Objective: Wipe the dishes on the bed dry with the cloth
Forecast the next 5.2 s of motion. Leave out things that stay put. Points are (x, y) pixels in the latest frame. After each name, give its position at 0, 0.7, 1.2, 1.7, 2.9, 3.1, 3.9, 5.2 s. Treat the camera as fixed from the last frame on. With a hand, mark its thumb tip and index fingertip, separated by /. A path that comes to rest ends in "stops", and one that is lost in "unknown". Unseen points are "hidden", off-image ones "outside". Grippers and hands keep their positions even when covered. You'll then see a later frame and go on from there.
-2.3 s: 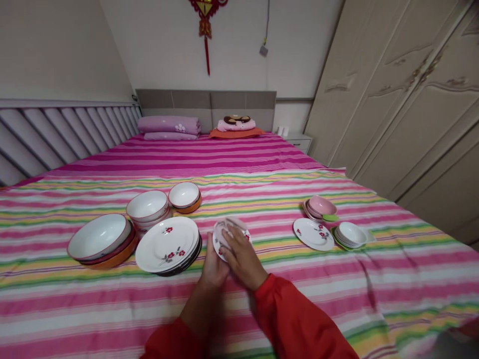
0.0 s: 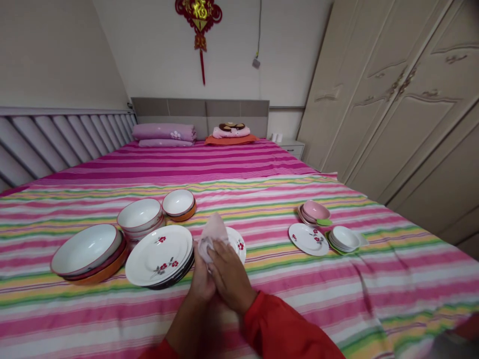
pale pink cloth: (213, 235) (215, 236) (216, 242) (240, 238) (209, 242) (221, 236) (211, 245) (254, 228)
small white plate with red flowers: (226, 248) (227, 250) (212, 247) (228, 238) (223, 246) (233, 249) (218, 244) (219, 247)
left hand: (199, 243)/(217, 238) (201, 243)/(220, 237) (190, 241)/(210, 232) (206, 238)/(218, 230) (200, 244)/(219, 236) (207, 243)/(224, 232) (193, 243)/(215, 237) (203, 239)/(214, 229)
right hand: (211, 266)/(204, 248) (211, 266)/(205, 248) (209, 271)/(208, 249) (233, 241)/(230, 233) (210, 272)/(201, 254) (220, 258)/(213, 241) (211, 273)/(200, 257) (244, 235)/(242, 230)

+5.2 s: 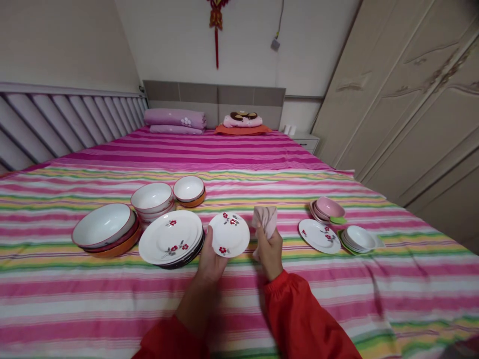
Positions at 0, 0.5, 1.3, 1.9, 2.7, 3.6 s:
pale pink cloth: (265, 219) (239, 229) (229, 240) (247, 226) (253, 243) (242, 249)
small white plate with red flowers: (228, 234) (232, 236) (226, 233) (235, 236) (225, 231) (282, 215)
right hand: (255, 225)/(252, 220) (234, 245)/(227, 225) (230, 255)/(222, 233) (243, 239)/(242, 217) (246, 232)/(243, 230) (282, 221)/(278, 227)

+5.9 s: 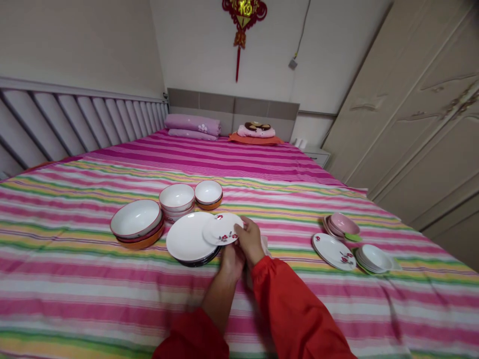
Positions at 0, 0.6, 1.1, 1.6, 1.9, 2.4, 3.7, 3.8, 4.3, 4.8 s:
pale pink cloth: (263, 246) (259, 272) (289, 238) (254, 247) (252, 243) (246, 251) (248, 250) (243, 252) (261, 237) (272, 241)
small white plate with red flowers: (223, 229) (239, 236) (242, 240) (250, 241) (258, 252) (251, 244) (247, 241) (250, 244) (249, 245) (260, 235)
left hand: (234, 231)/(236, 221) (212, 228)/(226, 217) (227, 227)/(237, 222) (240, 230)/(250, 230) (238, 231)/(254, 231) (231, 228)/(250, 235) (229, 228)/(248, 230) (229, 228)/(250, 234) (235, 229)/(251, 226) (233, 226)/(248, 225)
right hand: (235, 223)/(237, 214) (256, 254)/(253, 236) (287, 232)/(288, 229) (254, 245)/(249, 237) (253, 251)/(244, 234) (239, 263)/(235, 238) (245, 257)/(245, 234) (241, 261)/(239, 236) (253, 245)/(252, 228) (261, 242)/(256, 231)

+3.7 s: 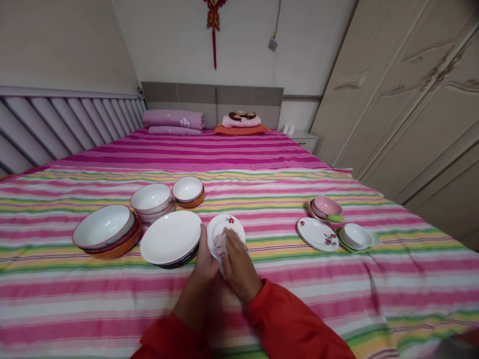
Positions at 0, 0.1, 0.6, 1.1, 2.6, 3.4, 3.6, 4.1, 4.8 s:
pale pink cloth: (221, 246) (215, 249) (235, 231) (244, 235) (233, 237) (230, 239) (238, 231) (240, 228) (240, 236)
small white plate with red flowers: (226, 236) (229, 239) (229, 240) (236, 229) (223, 230) (228, 230) (229, 232) stops
left hand: (207, 225)/(227, 224) (208, 225)/(228, 229) (214, 225)/(231, 220) (210, 222)/(228, 219) (202, 227)/(223, 216) (204, 227)/(229, 221) (205, 225)/(228, 216) (210, 226)/(230, 216) (208, 225)/(232, 218)
right hand: (225, 252)/(223, 229) (220, 257)/(216, 232) (232, 240)/(231, 222) (238, 235)/(235, 224) (237, 243)/(231, 237) (230, 254)/(219, 244) (240, 243)/(232, 230) (243, 242)/(234, 225) (243, 247)/(232, 231)

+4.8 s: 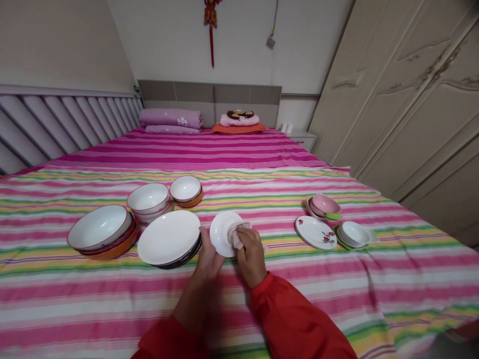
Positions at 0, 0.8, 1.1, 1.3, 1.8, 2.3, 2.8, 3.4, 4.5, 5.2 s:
pale pink cloth: (238, 235) (240, 234) (219, 246) (225, 243) (265, 231) (262, 227) (222, 237) (234, 230) (262, 229) (239, 233)
small white plate with red flowers: (228, 233) (221, 230) (220, 231) (225, 232) (240, 225) (231, 234) (230, 233) (236, 236) (237, 235) (233, 236)
left hand: (206, 225)/(230, 218) (198, 225)/(215, 215) (204, 225)/(224, 220) (210, 222)/(229, 216) (225, 227)/(222, 216) (219, 226)/(231, 220) (207, 226)/(230, 221) (214, 229)/(236, 221) (221, 226)/(231, 221) (215, 227)/(234, 223)
right hand: (241, 246)/(230, 231) (238, 244)/(231, 228) (222, 259)/(211, 240) (229, 251)/(218, 236) (256, 224)/(257, 218) (252, 222)/(253, 217) (223, 253)/(213, 236) (228, 247)/(223, 226) (256, 221)/(254, 213) (229, 250)/(218, 231)

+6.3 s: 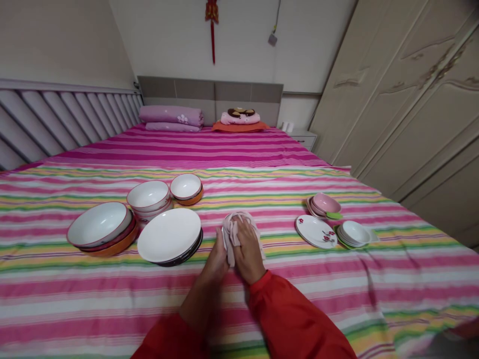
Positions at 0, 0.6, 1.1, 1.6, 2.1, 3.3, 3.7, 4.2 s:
pale pink cloth: (239, 231) (232, 239) (245, 225) (232, 243) (257, 228) (233, 233) (236, 238) (242, 226)
small white plate with red flowers: (238, 232) (219, 224) (238, 241) (222, 227) (242, 236) (232, 233) (221, 228) (237, 237)
left hand: (220, 225)/(237, 217) (197, 224)/(217, 213) (221, 226)/(239, 219) (201, 225)/(223, 217) (246, 245)/(250, 232) (211, 225)/(234, 218) (203, 223)/(221, 213) (219, 225)/(237, 217)
right hand: (236, 238)/(230, 219) (225, 253)/(217, 230) (244, 227)/(244, 211) (224, 252)/(218, 230) (258, 217)/(246, 213) (224, 249)/(221, 226) (228, 251)/(223, 226) (238, 239)/(235, 217)

